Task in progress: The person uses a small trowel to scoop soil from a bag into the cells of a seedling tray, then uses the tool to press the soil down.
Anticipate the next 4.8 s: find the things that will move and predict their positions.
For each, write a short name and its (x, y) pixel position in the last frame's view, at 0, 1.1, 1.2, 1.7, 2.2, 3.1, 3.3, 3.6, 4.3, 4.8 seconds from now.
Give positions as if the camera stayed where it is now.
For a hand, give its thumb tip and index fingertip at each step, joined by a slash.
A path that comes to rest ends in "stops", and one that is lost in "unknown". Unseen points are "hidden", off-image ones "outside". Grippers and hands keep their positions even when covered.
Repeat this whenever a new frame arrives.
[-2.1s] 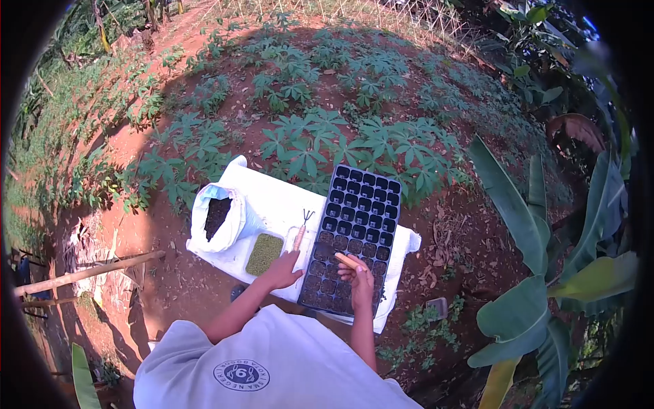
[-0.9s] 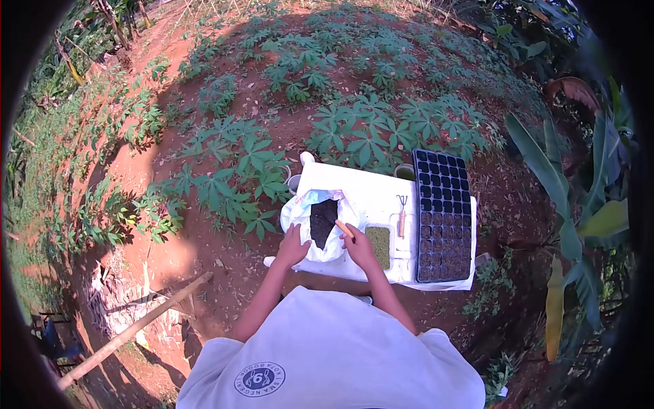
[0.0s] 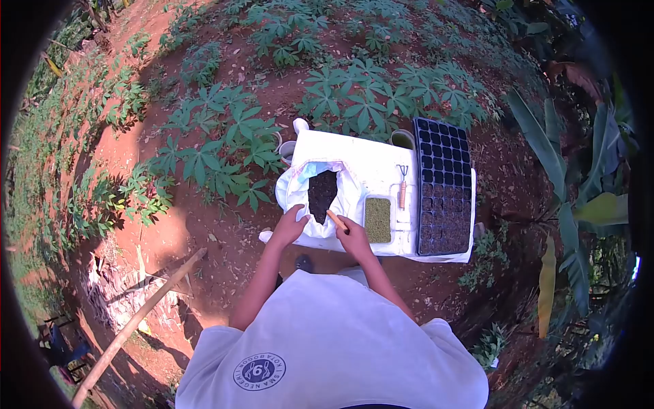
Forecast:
small trowel with wooden handle: (329, 213) (362, 209) (378, 208) (461, 212) (482, 210) (472, 208) (460, 206) (425, 210) (335, 207) (330, 208)
left hand: (309, 217)/(303, 205) (316, 212)/(312, 201) (330, 209)/(326, 198) (421, 218)/(416, 207) (439, 223)/(432, 208) (437, 223)/(430, 213) (429, 222)/(421, 213) (392, 220)/(384, 211) (303, 228)/(294, 210) (310, 229)/(303, 212)
right hand: (337, 226)/(338, 214) (384, 223)/(373, 216) (400, 224)/(389, 217) (471, 227)/(463, 219) (487, 223)/(483, 217) (484, 219)/(478, 212) (475, 214)/(467, 208) (441, 211)/(433, 206) (343, 220)/(341, 206) (342, 213)/(339, 207)

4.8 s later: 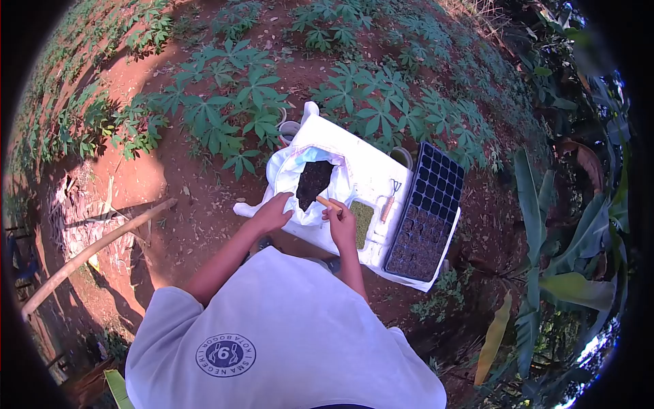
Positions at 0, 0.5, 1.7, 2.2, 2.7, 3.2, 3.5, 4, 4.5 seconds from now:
small trowel with wooden handle: (319, 198) (319, 199) (346, 200) (419, 231) (457, 245) (460, 242) (464, 245) (414, 230) (345, 205)
left hand: (292, 212)/(290, 193) (295, 220)/(291, 194) (305, 210)/(296, 194) (380, 230)/(383, 217) (409, 247)/(408, 231) (409, 244)/(406, 228) (411, 247)/(408, 231) (382, 227)/(376, 208) (299, 208)/(290, 188)
right hand: (329, 207)/(328, 200) (337, 205)/(331, 203) (369, 206)/(359, 206) (433, 246)/(426, 241) (462, 259)/(459, 253) (457, 254)/(461, 247) (465, 255)/(467, 250) (423, 237)/(421, 228) (351, 217)/(352, 197)

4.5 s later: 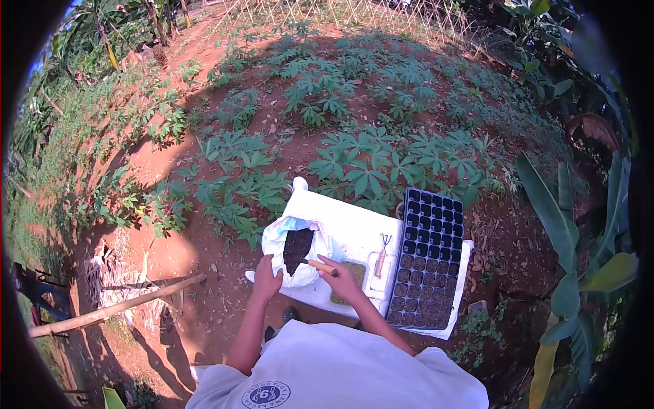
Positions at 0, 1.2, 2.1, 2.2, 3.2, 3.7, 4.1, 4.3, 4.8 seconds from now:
small trowel with wooden handle: (312, 263) (302, 263) (314, 268) (323, 268) (463, 288) (472, 279) stops
left hand: (280, 270)/(271, 254) (271, 267)/(269, 264) (271, 272)/(269, 263) (270, 274)/(269, 265) (409, 286)/(403, 273) (415, 288)/(408, 276) (414, 288)/(407, 276) stops
right hand: (319, 273)/(319, 255) (311, 268)/(311, 265) (335, 271)/(323, 271) (345, 274)/(332, 273) (472, 300)/(467, 294) (472, 290)/(475, 283) (472, 297)/(476, 288) stops

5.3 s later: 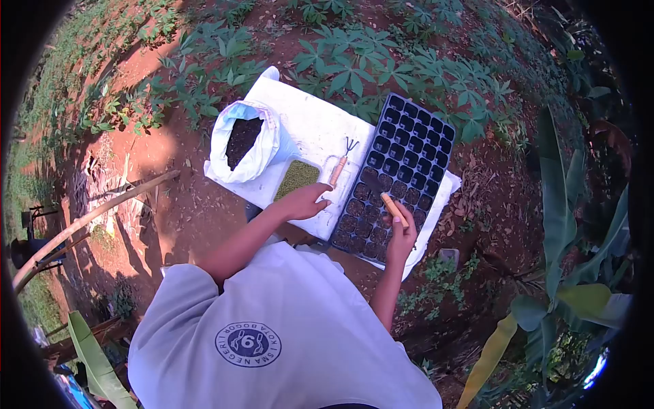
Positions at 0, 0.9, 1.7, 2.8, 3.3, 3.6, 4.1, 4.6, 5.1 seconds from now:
small trowel with wooden handle: (385, 197) (241, 151) (248, 161) (246, 154) (249, 150) (251, 156) (281, 161) (386, 212) (434, 227)
left hand: (329, 202)/(331, 189) (212, 158)/(218, 142) (210, 160)/(213, 151) (213, 164)/(217, 148) (210, 166)/(215, 151) (212, 167)/(216, 151) (217, 139)/(220, 126) (317, 178)/(324, 162) (361, 218)/(366, 190)
right hand: (395, 216)/(397, 202) (246, 157)/(250, 152) (266, 166)/(260, 164) (256, 163)/(255, 157) (261, 157)/(259, 152) (269, 164)/(262, 161) (303, 177)/(293, 169) (400, 237)/(395, 223) (439, 244)/(438, 234)

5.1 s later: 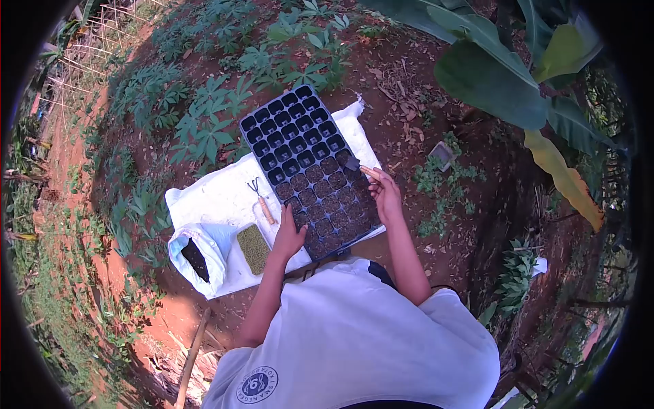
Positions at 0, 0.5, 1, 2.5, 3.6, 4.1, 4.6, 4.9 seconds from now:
small trowel with wooden handle: (363, 169) (360, 162) (359, 164) (182, 265) (190, 258) (200, 261) stops
left hand: (306, 226)/(288, 204) (309, 222)/(286, 202) (309, 223)/(285, 205) (186, 282)/(174, 274) (200, 285)/(190, 272) (205, 294)/(194, 274) stops
right hand: (381, 176)/(374, 169) (370, 174)/(369, 161) (370, 177)/(367, 164) (195, 276)/(185, 267) (195, 264)/(194, 255) (202, 254)/(203, 255) (207, 253)/(208, 256) (210, 252)/(209, 255)

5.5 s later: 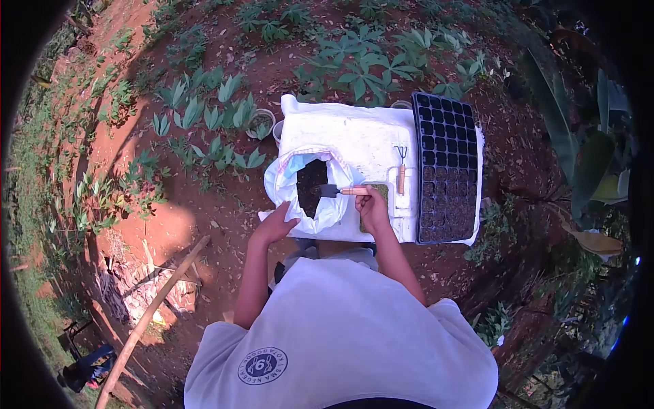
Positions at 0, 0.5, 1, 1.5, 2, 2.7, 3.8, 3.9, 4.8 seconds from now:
small trowel with wooden handle: (343, 190) (409, 187) (472, 195) (490, 194) (491, 192) (486, 192) (334, 189) (330, 185) (327, 187)
left hand: (299, 223)/(288, 202) (331, 200)/(313, 181) (435, 203)/(426, 188) (445, 212)/(435, 190) (446, 213)/(432, 192) (432, 215)/(421, 199) (295, 197)/(288, 179) (298, 199)/(287, 177) unknown
right hand: (370, 186)/(357, 187) (433, 190)/(423, 188) (487, 206)/(479, 198) (500, 206)/(493, 198) (493, 204)/(493, 194) (490, 207)/(489, 194) (345, 203)/(340, 186) (339, 200)/(335, 183) (338, 192)/(336, 185)

